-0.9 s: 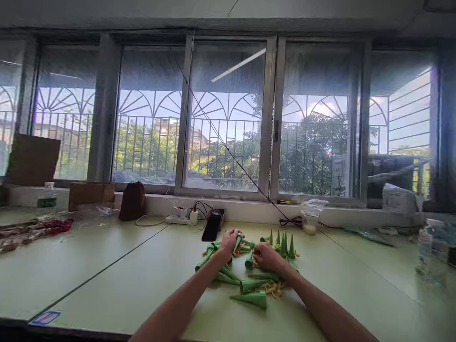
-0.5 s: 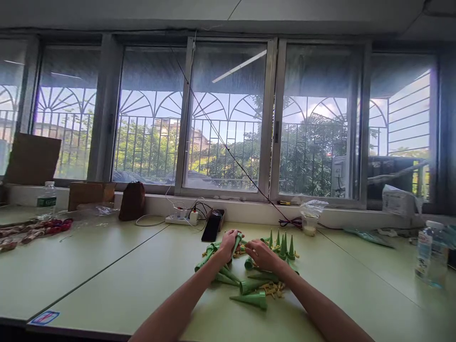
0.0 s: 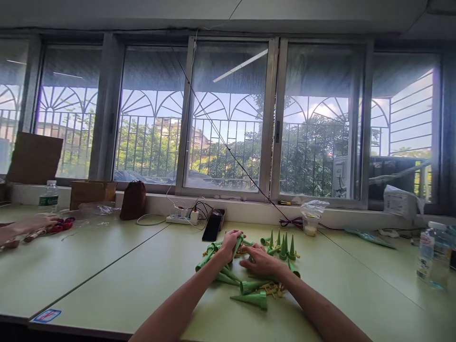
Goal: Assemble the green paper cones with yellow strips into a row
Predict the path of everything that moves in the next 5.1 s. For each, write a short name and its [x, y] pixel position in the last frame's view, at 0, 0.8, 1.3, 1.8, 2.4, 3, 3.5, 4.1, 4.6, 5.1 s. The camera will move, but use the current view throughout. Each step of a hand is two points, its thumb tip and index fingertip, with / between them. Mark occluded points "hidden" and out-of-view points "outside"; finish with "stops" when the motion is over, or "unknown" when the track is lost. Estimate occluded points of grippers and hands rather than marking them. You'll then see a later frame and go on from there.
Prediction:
green paper cone: [238, 244] [235, 240] [236, 240] [239, 242] [239, 243] [242, 244] [243, 247] [244, 249] stops

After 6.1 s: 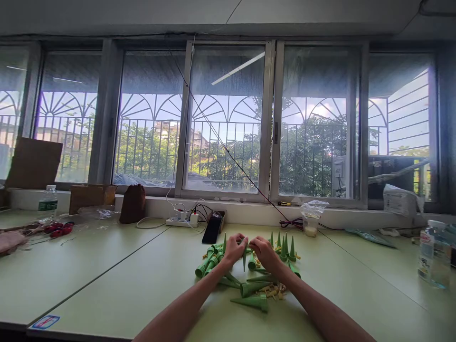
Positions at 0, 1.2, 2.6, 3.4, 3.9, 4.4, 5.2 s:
green paper cone: [244, 256] [248, 249] [250, 241] stops

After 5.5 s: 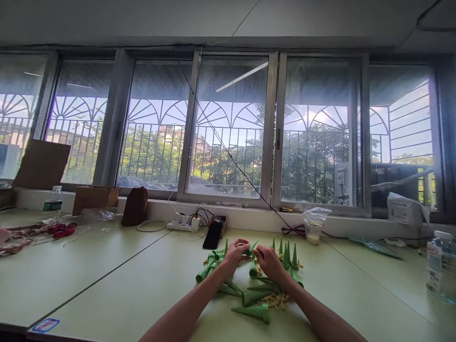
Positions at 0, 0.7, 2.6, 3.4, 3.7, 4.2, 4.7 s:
left hand: [252, 244]/[247, 244] [253, 245]/[248, 244] [255, 252]/[255, 245] [252, 238]/[254, 256] stops

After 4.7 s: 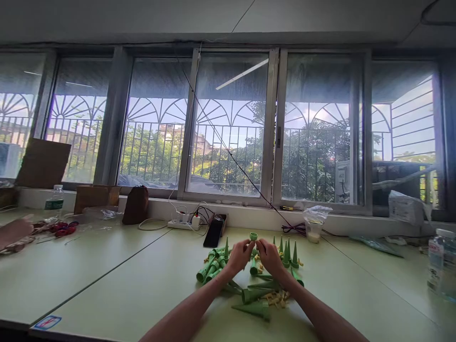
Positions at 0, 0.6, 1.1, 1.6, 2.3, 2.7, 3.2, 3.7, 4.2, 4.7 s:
left hand: [254, 242]/[255, 251] [256, 239]/[257, 245] [253, 238]/[255, 247] [252, 237]/[256, 246] [257, 246]/[253, 233] [258, 245]/[255, 249] [259, 248]/[255, 246] stops

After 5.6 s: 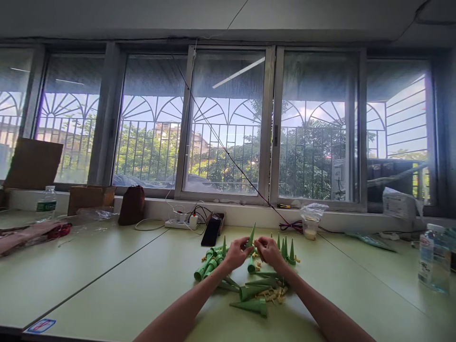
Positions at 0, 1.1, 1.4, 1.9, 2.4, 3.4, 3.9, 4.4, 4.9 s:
green paper cone: [252, 237] [251, 236] [251, 236] [252, 236] [251, 237] [244, 231] [248, 242] [243, 251] [243, 250]
left hand: [254, 249]/[255, 245] [252, 244]/[254, 243] [252, 244]/[255, 244] [252, 243]/[254, 245] [252, 244]/[255, 244] [246, 238]/[247, 238] [248, 248]/[245, 252] [245, 255]/[245, 252] [246, 256]/[246, 253]

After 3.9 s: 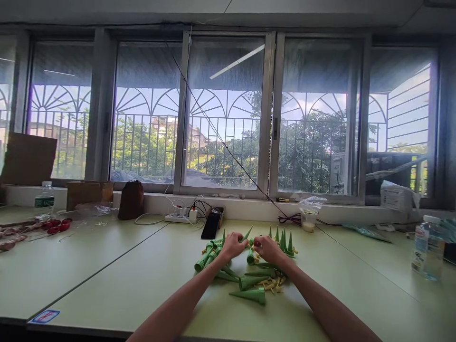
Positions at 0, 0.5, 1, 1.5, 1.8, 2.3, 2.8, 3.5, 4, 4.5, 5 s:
green paper cone: [247, 235] [242, 243] [242, 243] [240, 231] [240, 228] [240, 228] [242, 228] stops
left hand: [247, 241]/[244, 245] [244, 247]/[244, 245] [245, 248]/[245, 245] [242, 235]/[241, 231] [241, 232]/[241, 231] [241, 230]/[240, 230] [244, 231]/[243, 230] stops
right hand: [256, 248]/[254, 249] [260, 256]/[255, 254] [259, 256]/[256, 257] [256, 239]/[254, 241] [254, 235]/[251, 237] [254, 233]/[251, 236] [252, 235]/[250, 238] [251, 236]/[249, 238] [251, 236]/[249, 238] [251, 235]/[250, 238] [252, 234]/[254, 242]

